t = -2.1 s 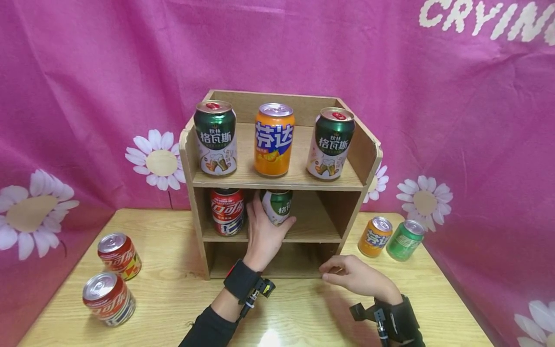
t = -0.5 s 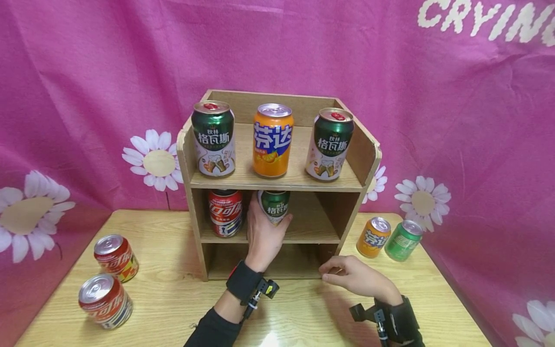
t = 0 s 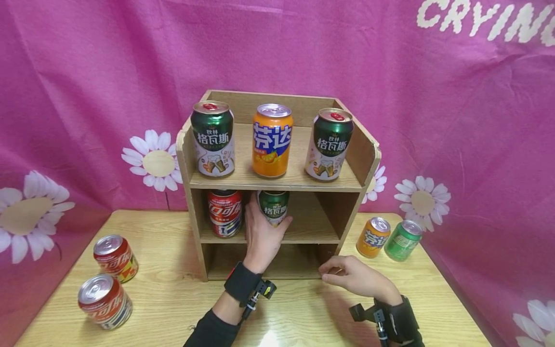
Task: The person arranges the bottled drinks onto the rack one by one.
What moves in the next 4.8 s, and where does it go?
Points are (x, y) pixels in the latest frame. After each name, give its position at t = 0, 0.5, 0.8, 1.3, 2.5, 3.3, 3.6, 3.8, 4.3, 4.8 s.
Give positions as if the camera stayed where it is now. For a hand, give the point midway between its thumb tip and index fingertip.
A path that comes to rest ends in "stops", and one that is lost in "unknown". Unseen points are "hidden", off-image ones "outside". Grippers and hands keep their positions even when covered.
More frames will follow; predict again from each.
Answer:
red Coca-Cola can: (106, 302) (106, 302) (106, 302) (106, 302) (106, 302) (106, 301) (115, 299) (121, 296) (154, 290) (191, 284)
left hand: (277, 202) (275, 202) (275, 202) (274, 221) (154, 267) (120, 287) (131, 287) (140, 283) (170, 276) (208, 268)

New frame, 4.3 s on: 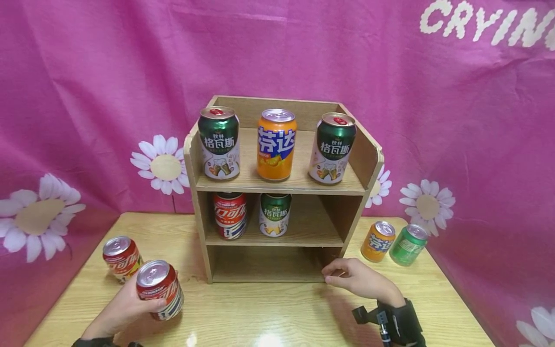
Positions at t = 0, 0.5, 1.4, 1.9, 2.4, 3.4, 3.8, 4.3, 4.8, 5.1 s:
red Coca-Cola can: (160, 290) (197, 284) (271, 264) (310, 241) (325, 222) (325, 212) stops
left hand: (175, 278) (213, 269) (283, 252) (320, 229) (332, 215) (330, 196) (330, 194) (326, 209) stops

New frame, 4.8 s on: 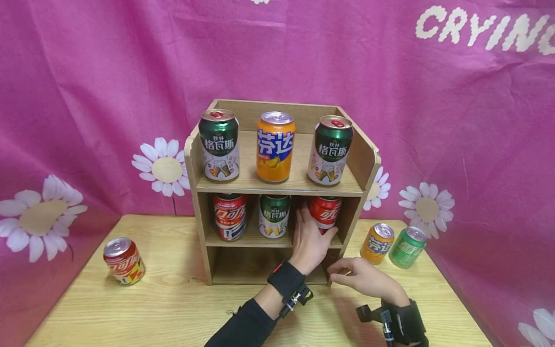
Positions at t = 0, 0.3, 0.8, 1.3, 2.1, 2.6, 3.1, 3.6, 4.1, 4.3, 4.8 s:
left hand: (322, 212) (323, 212) (322, 213) (324, 213) (323, 214) (323, 214) (323, 213) (321, 212) (311, 226) (307, 248) (229, 250)
right hand: (331, 271) (330, 271) (331, 271) (331, 269) (334, 267) (335, 266) (336, 266) (338, 264) (354, 252) (366, 241) (383, 232)

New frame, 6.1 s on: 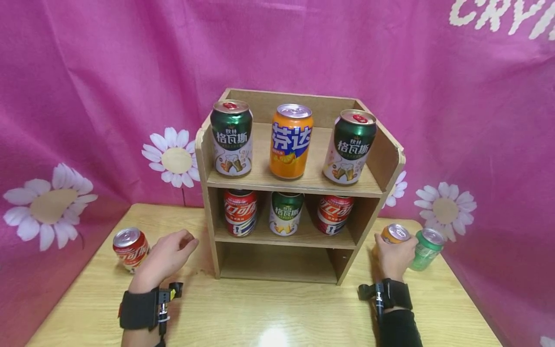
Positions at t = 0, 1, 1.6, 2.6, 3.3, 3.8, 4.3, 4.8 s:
orange Fanta can: (391, 244) (384, 249) (385, 261) (324, 287) (288, 276) (275, 269) (268, 263) (265, 263)
right hand: (391, 231) (380, 235) (381, 247) (320, 278) (287, 268) (273, 263) (268, 258) (263, 262)

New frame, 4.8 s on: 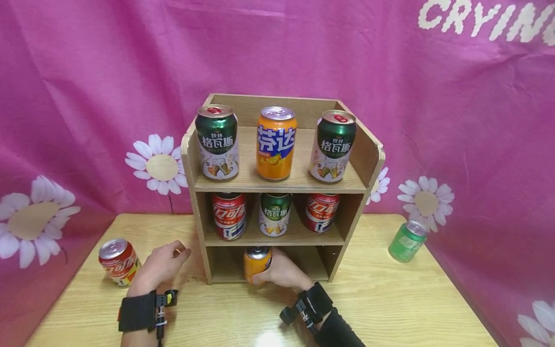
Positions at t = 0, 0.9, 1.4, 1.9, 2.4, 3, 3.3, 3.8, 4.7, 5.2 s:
orange Fanta can: (258, 264) (239, 262) (236, 261) stops
right hand: (255, 264) (239, 260) (239, 259) (236, 255) (235, 250) stops

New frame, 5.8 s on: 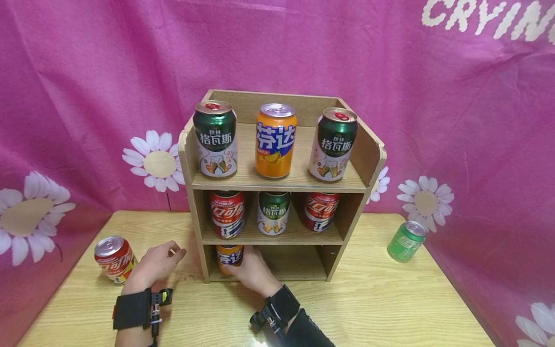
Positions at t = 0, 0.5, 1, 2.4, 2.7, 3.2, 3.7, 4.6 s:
left hand: (193, 249) (193, 249) (193, 249) (193, 249) (193, 249) (190, 246) (165, 222) (125, 237)
right hand: (233, 248) (235, 248) (235, 246) (237, 247) (238, 246) (261, 258) (288, 280) (301, 282)

